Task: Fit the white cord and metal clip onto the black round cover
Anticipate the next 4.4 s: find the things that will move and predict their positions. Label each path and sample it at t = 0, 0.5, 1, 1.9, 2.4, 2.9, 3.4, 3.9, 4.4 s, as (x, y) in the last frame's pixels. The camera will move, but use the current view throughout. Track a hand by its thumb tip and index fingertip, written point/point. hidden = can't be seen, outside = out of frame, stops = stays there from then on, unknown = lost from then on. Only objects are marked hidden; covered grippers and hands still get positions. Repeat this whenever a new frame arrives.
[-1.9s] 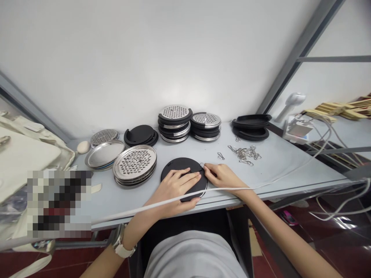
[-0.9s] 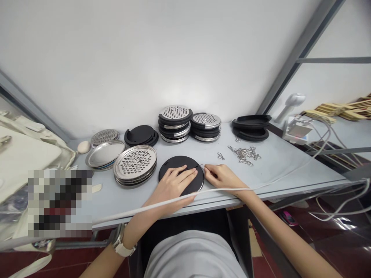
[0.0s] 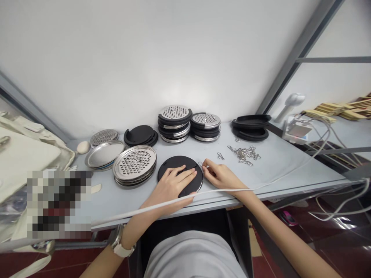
left hand: (194, 194)/(200, 172) (194, 195)/(200, 173) (193, 199)/(203, 177) (196, 202)/(205, 181) stops
right hand: (204, 170)/(204, 172) (204, 170)/(204, 173) (204, 169)/(206, 174) (205, 170)/(209, 178) stops

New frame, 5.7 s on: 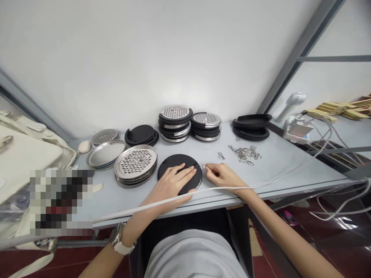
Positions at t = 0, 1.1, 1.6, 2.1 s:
left hand: (193, 191)/(199, 170) (195, 200)/(205, 179) stops

